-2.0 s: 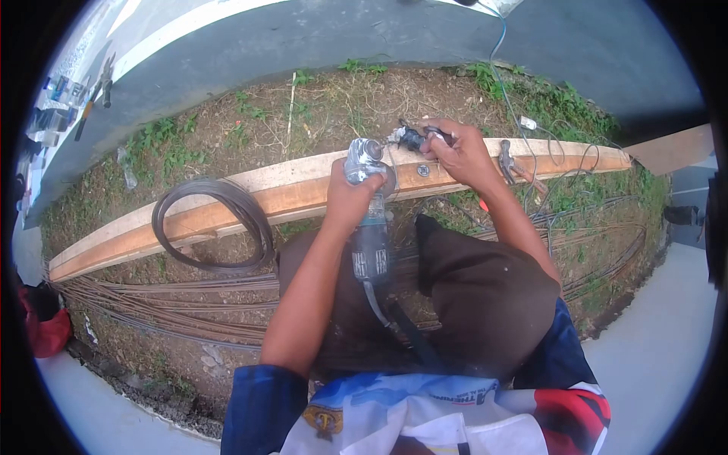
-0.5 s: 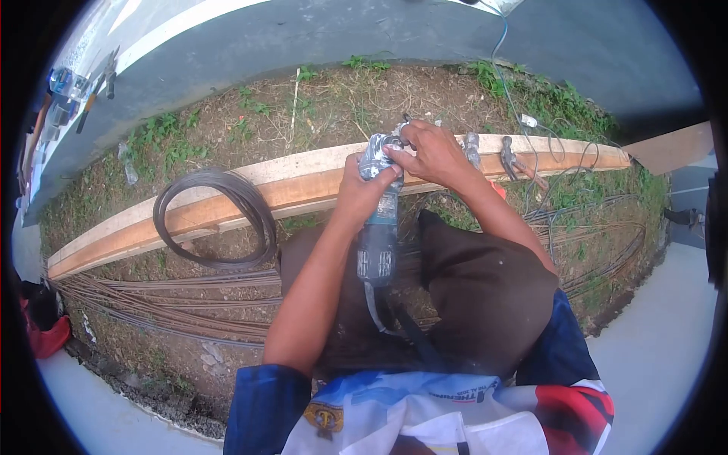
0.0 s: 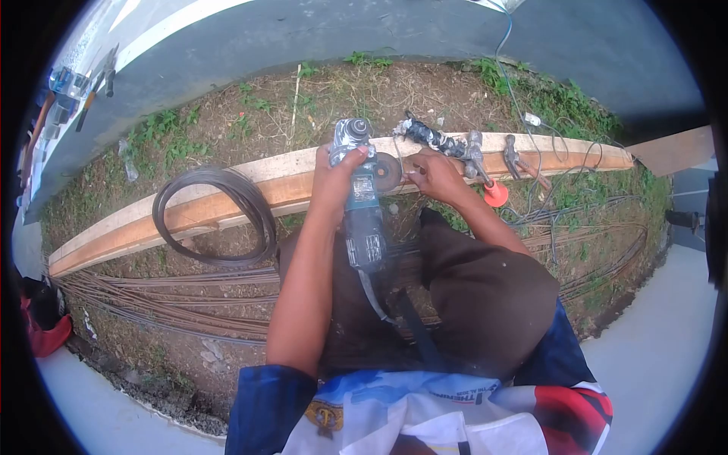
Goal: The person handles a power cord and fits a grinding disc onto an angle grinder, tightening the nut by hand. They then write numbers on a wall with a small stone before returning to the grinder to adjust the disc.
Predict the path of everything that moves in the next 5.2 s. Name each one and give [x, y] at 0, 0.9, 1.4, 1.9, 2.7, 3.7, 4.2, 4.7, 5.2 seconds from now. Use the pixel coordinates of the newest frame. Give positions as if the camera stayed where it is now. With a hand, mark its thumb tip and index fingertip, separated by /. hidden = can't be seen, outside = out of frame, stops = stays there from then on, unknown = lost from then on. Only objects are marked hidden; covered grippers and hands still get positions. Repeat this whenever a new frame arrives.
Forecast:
teal angle grinder: [361, 199] [365, 205] [357, 200] [366, 201] [368, 204] [368, 202] [373, 200] stops
brown grinding disc: [384, 172] [364, 127] [354, 124] [368, 127] [365, 130] [369, 127] [380, 127] stops
metal lock nut: [417, 169] hidden hidden [423, 142] [371, 126] [371, 124] [382, 125] [388, 126] [387, 128]
left hand: [363, 149]/[347, 145] [373, 158]/[355, 145] [364, 156]/[346, 143] [378, 158]/[357, 143] [380, 160]/[359, 143] [381, 159]/[363, 143] [389, 158]/[370, 143] [391, 158]/[366, 138] [392, 162]/[372, 142]
right hand: [407, 177]/[407, 161] [388, 154]/[371, 136] [430, 162]/[424, 152] [423, 156]/[418, 135] [384, 136]/[372, 119] [391, 133]/[384, 116] [407, 135]/[395, 109] [395, 136]/[392, 115] [385, 141]/[394, 116]

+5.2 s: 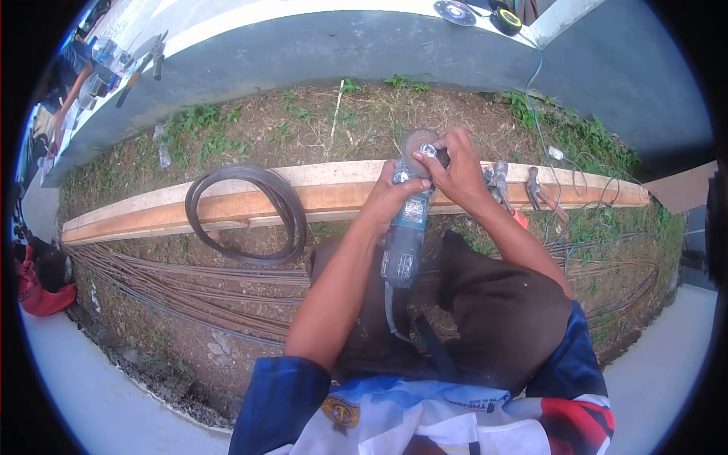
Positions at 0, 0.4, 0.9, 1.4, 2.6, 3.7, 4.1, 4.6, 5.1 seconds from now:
teal angle grinder: [409, 220] [415, 228] [403, 233] [380, 214] [384, 211] stops
brown grinding disc: [423, 151] [438, 163] [425, 169] [383, 152] stops
metal lock nut: [427, 151] [427, 158] [428, 166] [385, 149] stops
left hand: [428, 182]/[409, 163] [432, 191]/[421, 170] [424, 194]/[417, 178] [398, 182]/[378, 165] [395, 181]/[371, 161] stops
right hand: [423, 163]/[432, 140] [420, 164]/[409, 143] [410, 146]/[409, 144] [431, 219]/[427, 213] unknown

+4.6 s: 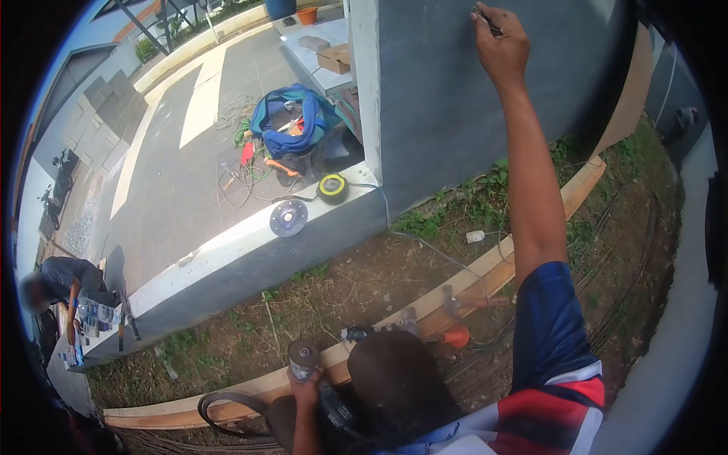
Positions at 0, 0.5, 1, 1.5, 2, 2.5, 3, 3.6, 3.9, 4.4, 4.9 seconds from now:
small dark stone: [475, 11] [481, 10] [433, 143] hidden hidden hidden hidden hidden hidden hidden hidden
small pale stone: hidden hidden hidden hidden hidden hidden [378, 286] [436, 120] [426, 76] [410, 88] [431, 60]
right hand: [474, 18]/[475, 9] [475, 18]/[475, 9] [431, 152]/[427, 144] [413, 277]/[411, 267] [392, 295]/[387, 291] [392, 298]/[385, 294] [380, 293]/[375, 285] [430, 122]/[431, 112] [422, 78]/[424, 68] [411, 84]/[412, 77] [430, 66]/[436, 57]

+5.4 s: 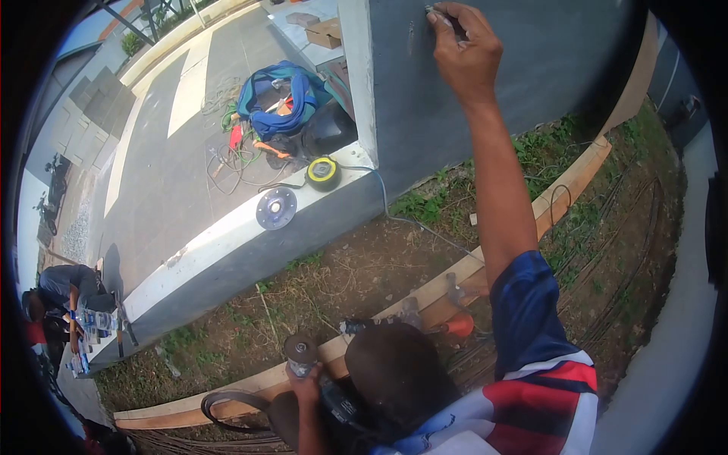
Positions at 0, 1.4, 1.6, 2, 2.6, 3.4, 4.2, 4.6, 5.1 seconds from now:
teal angle grinder: [322, 388] [323, 387] [322, 386] [324, 385] [323, 385] [346, 393] [346, 403] [347, 411] [343, 423]
brown grinding disc: [300, 349] [301, 348] [301, 348] [301, 348] [300, 348] [311, 354] [335, 369] [339, 378] [327, 388]
metal lock nut: [300, 348] [301, 347] [301, 347] [301, 347] [300, 346] [311, 352] [341, 362] [345, 372] [335, 381]
small pale stone: [431, 10] [450, 20] [455, 40] [464, 30] [410, 300] hidden hidden hidden hidden
left hand: [318, 367]/[298, 358] [319, 365]/[298, 356] [319, 366]/[297, 357] [318, 366]/[296, 356] [318, 365]/[298, 356] [334, 372]/[314, 360] [351, 387]/[328, 367] [353, 400]/[333, 371] [343, 413]/[330, 380]
right hand: [436, 23]/[438, 13] [452, 21]/[456, 16] [455, 37]/[459, 32] [456, 39]/[459, 33] [409, 303]/[404, 295] [365, 415]/[355, 381] [339, 381]/[310, 362] [340, 390]/[315, 367] [315, 394]/[302, 381]

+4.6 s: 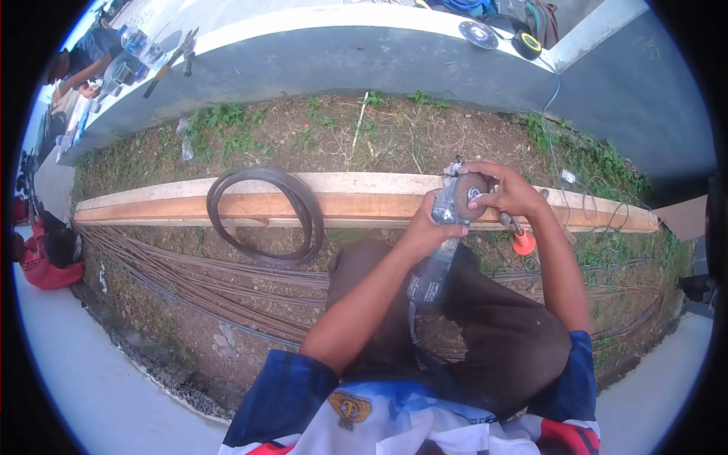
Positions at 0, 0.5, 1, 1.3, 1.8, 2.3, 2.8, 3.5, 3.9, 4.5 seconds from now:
teal angle grinder: [440, 247] [436, 256] [428, 263] [428, 270] [433, 270] [435, 266] [412, 214] [404, 204] [402, 206] [410, 207]
brown grinding disc: [472, 196] [462, 196] [444, 205] [441, 213] [446, 216] [450, 206] [421, 158] [413, 152] [410, 153] [416, 154]
metal lock nut: [474, 196] [461, 198] [446, 201] [442, 209] [445, 211] [450, 203] [422, 156] [412, 151] stops
left hand: [467, 230]/[451, 193] [460, 236]/[449, 198] [441, 227]/[438, 203] [422, 208]/[428, 219] [426, 201]/[434, 208] [460, 259]/[440, 222] [429, 201]/[405, 177] [424, 200]/[395, 172] [424, 199]/[397, 173] [431, 198]/[408, 179]
right hand: [473, 206]/[459, 168] [450, 194]/[439, 174] [429, 182]/[425, 181] [426, 190]/[422, 190] [434, 191]/[430, 191] [460, 178]/[456, 174] [477, 247]/[474, 247] [533, 234]/[530, 227] [597, 329]/[587, 315] [544, 296]/[530, 286]

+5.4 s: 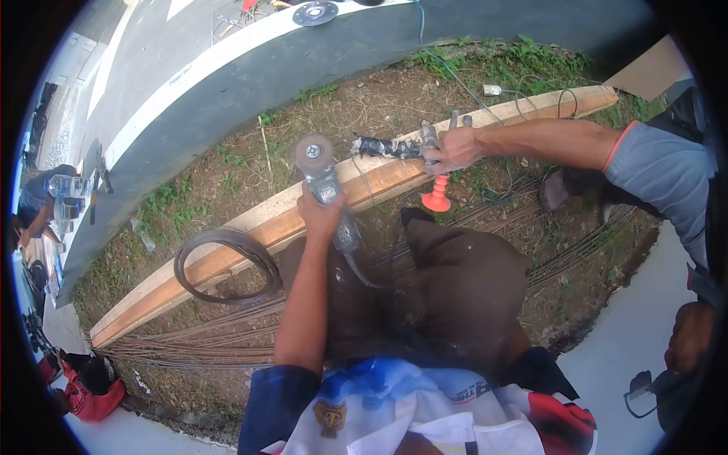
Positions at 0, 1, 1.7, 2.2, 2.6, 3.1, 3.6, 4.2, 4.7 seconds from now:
brown grinding disc: [313, 154] [313, 154] [312, 158] [308, 163] stops
metal lock nut: [313, 151] [312, 152] [311, 156] [307, 163] stops
small whitish stone: hidden hidden [433, 105] [419, 90] outside outside outside outside outside
left hand: [346, 194]/[306, 181] [344, 194]/[305, 181] [341, 190]/[305, 180] [339, 192]/[318, 183] [340, 194]/[320, 186] [337, 192]/[318, 186] [337, 191]/[319, 184] stops
right hand: [446, 165]/[430, 161] [488, 220]/[492, 217] [432, 110]/[431, 108] [418, 96]/[415, 93] outside outside outside outside outside

